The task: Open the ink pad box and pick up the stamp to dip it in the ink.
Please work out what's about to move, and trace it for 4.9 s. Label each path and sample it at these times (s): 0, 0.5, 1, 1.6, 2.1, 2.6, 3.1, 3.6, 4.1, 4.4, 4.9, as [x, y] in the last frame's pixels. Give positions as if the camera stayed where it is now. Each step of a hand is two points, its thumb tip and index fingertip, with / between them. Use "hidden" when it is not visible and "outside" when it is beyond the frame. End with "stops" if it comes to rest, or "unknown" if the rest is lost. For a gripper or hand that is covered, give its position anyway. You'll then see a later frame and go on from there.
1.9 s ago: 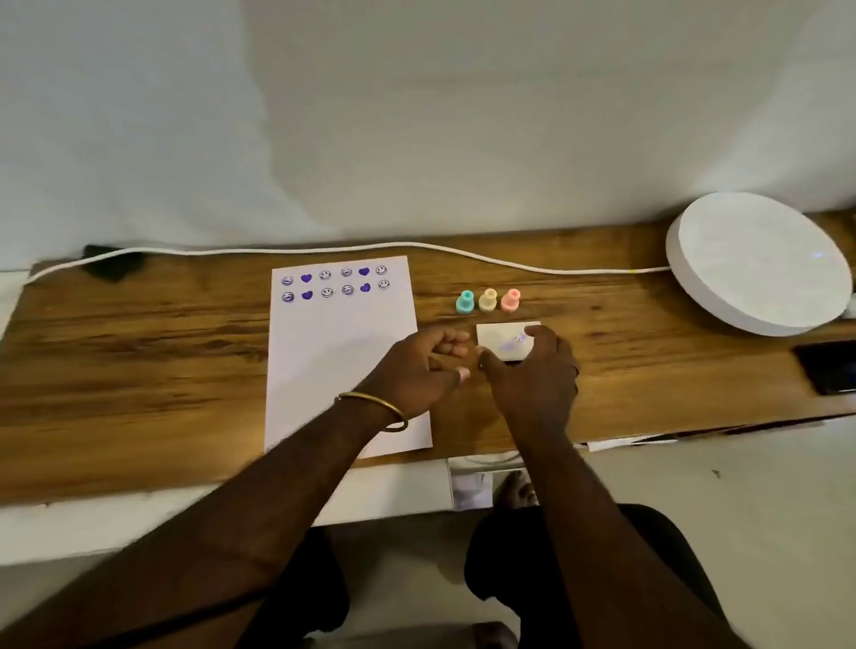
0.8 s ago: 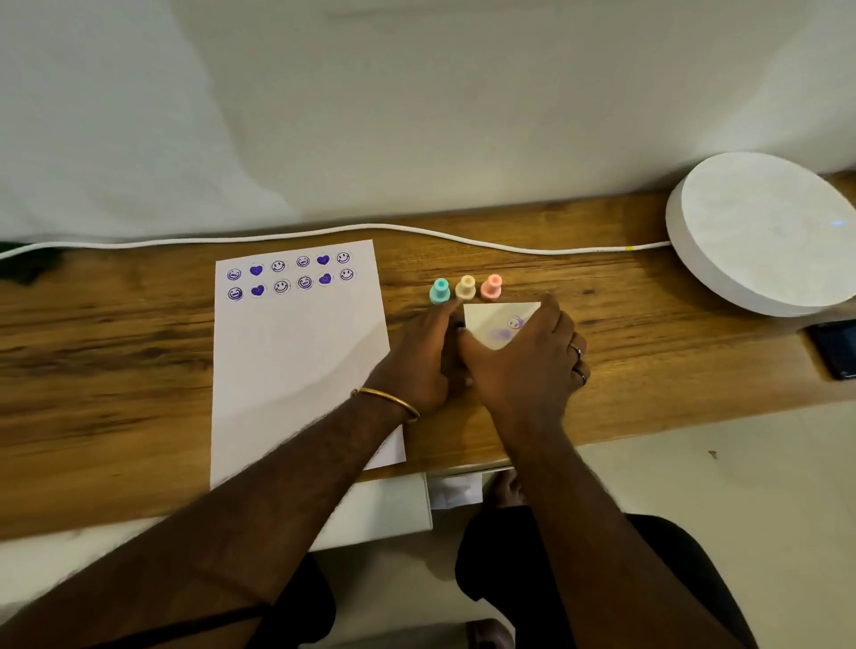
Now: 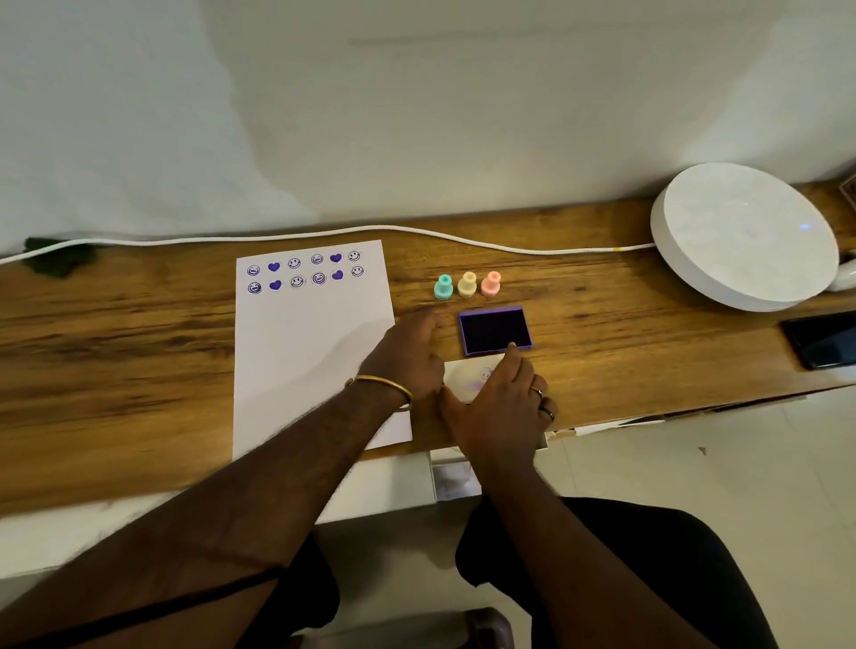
teal stamp: [444, 286] [444, 286] [447, 298] [438, 301] [455, 294] [490, 285] [506, 286] [521, 306] [497, 320] [493, 321] [489, 324]
teal stamp cap: hidden hidden hidden [427, 301] [435, 297] [437, 312] [433, 320] hidden hidden hidden hidden
left hand: [441, 358]/[443, 318] [454, 305]/[434, 266] [460, 312]/[440, 292] [446, 315]/[436, 283] [445, 313]/[439, 278] [439, 321]/[437, 298] [448, 331]/[433, 308] [483, 352]/[474, 289] [476, 354]/[470, 287] [476, 354]/[470, 303] [474, 345]/[469, 302]
right hand: [437, 378]/[515, 346] [446, 341]/[528, 309] [457, 305]/[494, 276] [448, 295]/[442, 285] [469, 287]/[451, 284] [490, 286]/[477, 285] [507, 283]/[491, 282] [531, 296]/[525, 304] [495, 317]/[502, 309] [489, 318]/[495, 312] [484, 328]/[492, 318]

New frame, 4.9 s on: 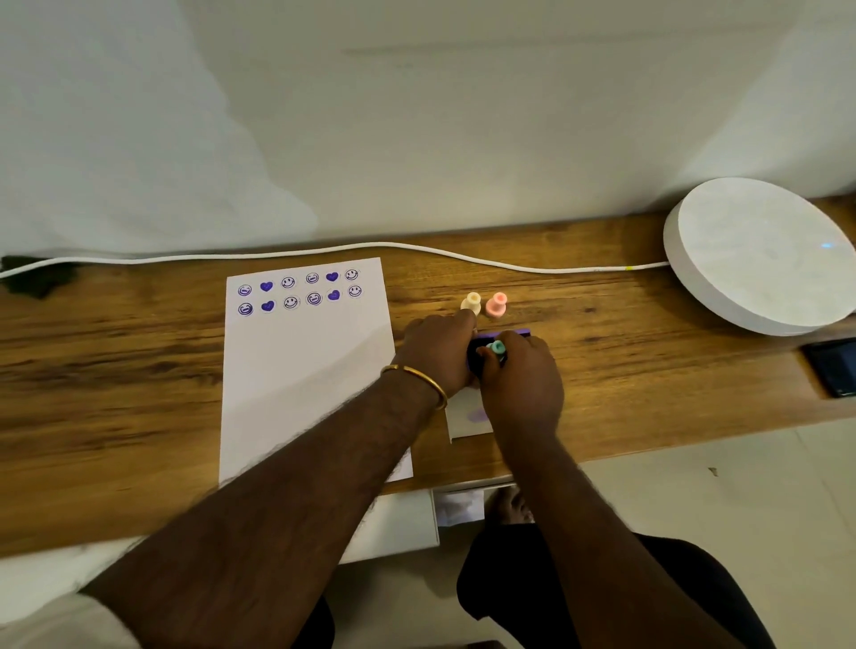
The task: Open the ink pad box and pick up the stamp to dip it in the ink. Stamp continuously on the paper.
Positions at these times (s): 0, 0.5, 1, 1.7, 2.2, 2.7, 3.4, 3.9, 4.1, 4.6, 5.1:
teal stamp: [495, 349] [491, 350] [497, 347] [494, 348] [524, 342] [413, 313] [260, 313] [252, 317] [250, 317] stops
left hand: [479, 372]/[474, 326] [476, 368]/[472, 326] [481, 371]/[472, 329] [476, 361]/[470, 325] [483, 376]/[481, 314] [296, 339]/[282, 302] [234, 353]/[226, 298] stops
right hand: [489, 354]/[498, 343] [483, 362]/[490, 342] [492, 348]/[494, 338] [487, 359]/[492, 339] [529, 333]/[519, 341] [421, 308]/[394, 312] [257, 301]/[263, 308] [232, 317]/[258, 303] [232, 320]/[255, 303] [232, 323]/[254, 306] [228, 321]/[248, 301]

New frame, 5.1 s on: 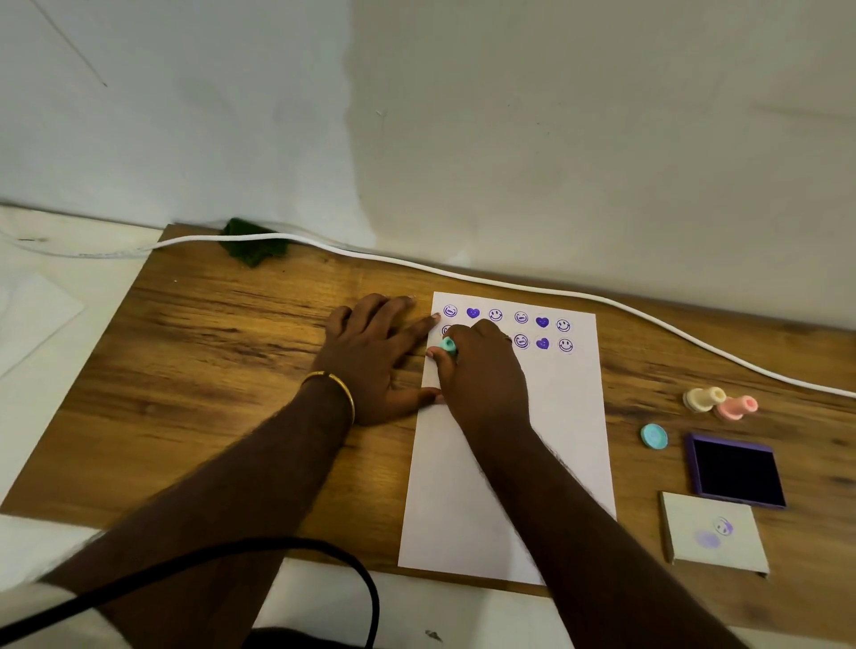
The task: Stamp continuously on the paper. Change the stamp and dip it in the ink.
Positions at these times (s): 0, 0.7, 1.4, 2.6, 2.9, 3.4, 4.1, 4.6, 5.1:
teal stamp: [448, 345] [443, 345] [445, 343] [445, 343] [443, 344] [470, 333] [742, 491] [828, 460] [829, 447]
left hand: [439, 386]/[432, 312] [439, 384]/[433, 311] [437, 385]/[433, 312] [437, 385]/[434, 312] [437, 384]/[433, 311] [442, 390]/[432, 312] [450, 384]/[435, 302] [662, 452]/[648, 397] [685, 455]/[660, 410]
right hand: [436, 342]/[451, 322] [437, 344]/[447, 322] [442, 340]/[449, 322] [440, 343]/[452, 315] [440, 342]/[447, 316] [452, 325]/[461, 326] [762, 481]/[706, 472] [849, 457]/[800, 442] [835, 440]/[804, 428]

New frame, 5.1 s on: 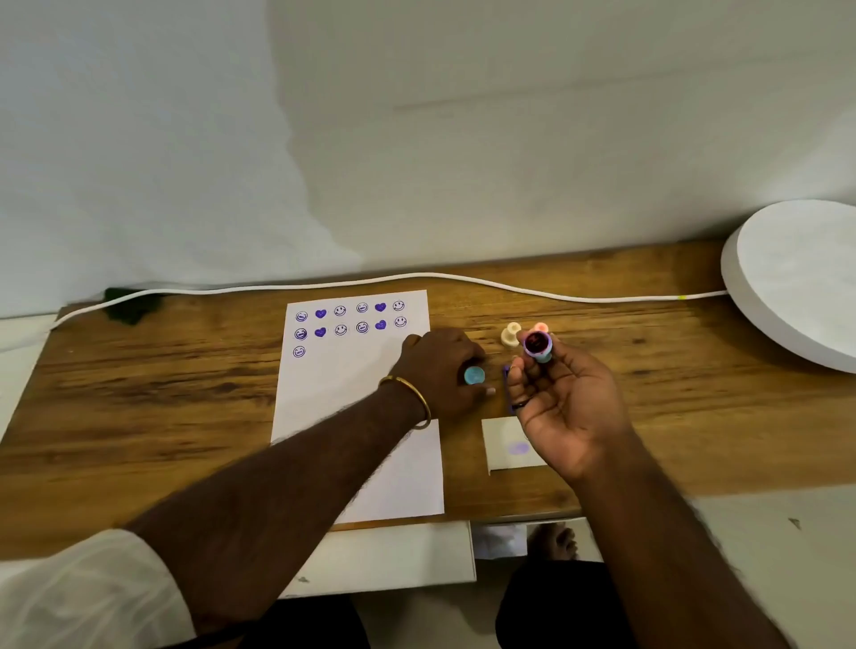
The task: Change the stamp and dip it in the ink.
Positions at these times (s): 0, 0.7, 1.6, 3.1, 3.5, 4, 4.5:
teal stamp: [539, 347] [523, 348] [502, 358] [492, 354] [496, 360] [477, 352] [474, 352]
teal stamp cap: [475, 376] [473, 376] [475, 376] [478, 357] [482, 361] [470, 356] [470, 356]
left hand: [493, 385]/[481, 354] [462, 387]/[450, 354] [468, 383]/[464, 349] [479, 367]/[475, 343] [480, 370]/[484, 345] [483, 367]/[484, 342] [478, 361]/[476, 336]
right hand: [539, 340]/[522, 337] [522, 344]/[502, 337] [496, 351]/[508, 345] [496, 351]/[502, 339] [494, 362]/[494, 352] [491, 341]/[519, 320] [504, 340]/[510, 305]

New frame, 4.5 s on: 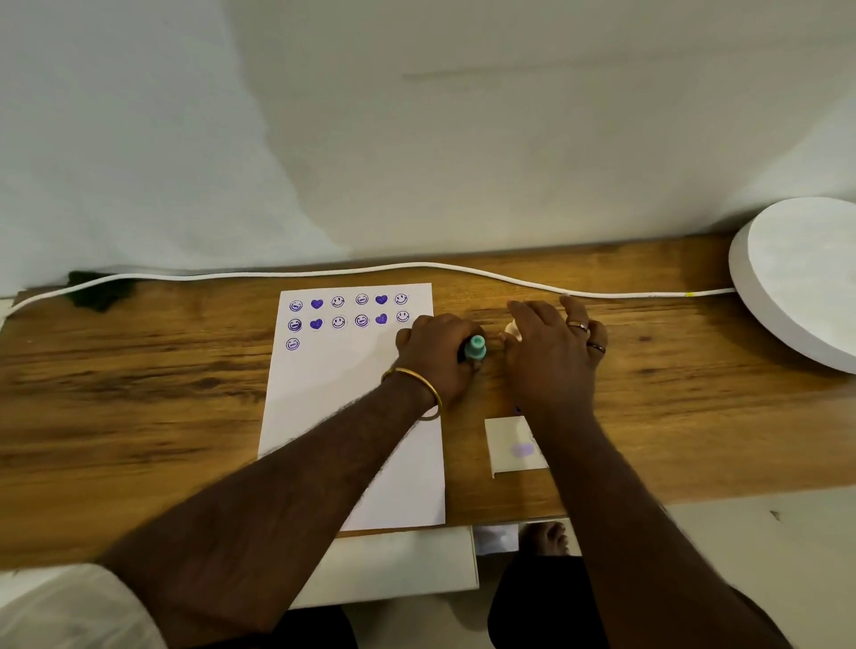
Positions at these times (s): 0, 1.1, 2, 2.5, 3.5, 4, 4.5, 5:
pale yellow stamp: [512, 328] [556, 362] [549, 362] [565, 351] [574, 341] [571, 369] [548, 375] [543, 375]
cream stamp cap: hidden [540, 361] [499, 388] [474, 398] hidden hidden hidden hidden
left hand: [480, 359]/[478, 332] [561, 385]/[556, 345] [509, 402]/[503, 368] [478, 401]/[474, 382] [537, 405]/[534, 358] [536, 410]/[535, 350] [529, 407]/[527, 358] [527, 402]/[523, 364]
right hand: [509, 336]/[515, 300] [566, 375]/[562, 344] [556, 364]/[539, 360] [570, 357]/[540, 338] [596, 336]/[559, 334] [572, 363]/[572, 364] [547, 374]/[547, 360] [534, 392]/[545, 368]

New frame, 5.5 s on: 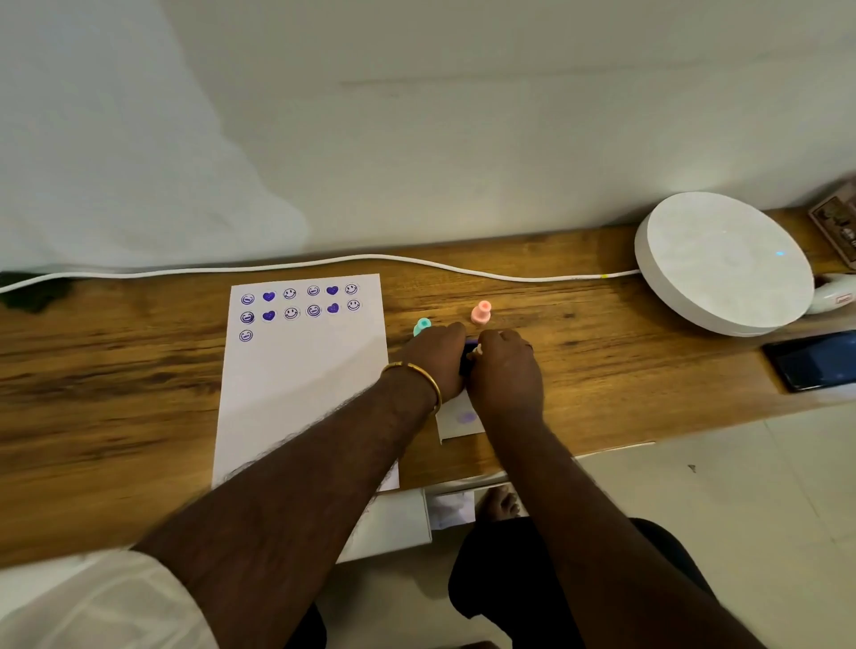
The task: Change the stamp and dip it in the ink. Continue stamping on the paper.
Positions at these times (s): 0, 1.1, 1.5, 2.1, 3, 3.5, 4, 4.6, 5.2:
pale yellow stamp: [477, 351] [482, 349] [483, 350] [483, 346] [490, 318] [322, 322] [276, 322] stops
left hand: [464, 374]/[464, 343] [467, 372]/[463, 343] [467, 373]/[463, 345] [466, 367]/[464, 338] [423, 350]/[420, 322] [254, 377]/[237, 305] stops
right hand: [472, 360]/[481, 340] [478, 354]/[481, 344] [481, 354]/[481, 345] [475, 354]/[479, 341] [492, 321]/[488, 318] [321, 319]/[322, 317] [262, 320]/[277, 316] [260, 325]/[278, 314] [263, 328]/[272, 308]

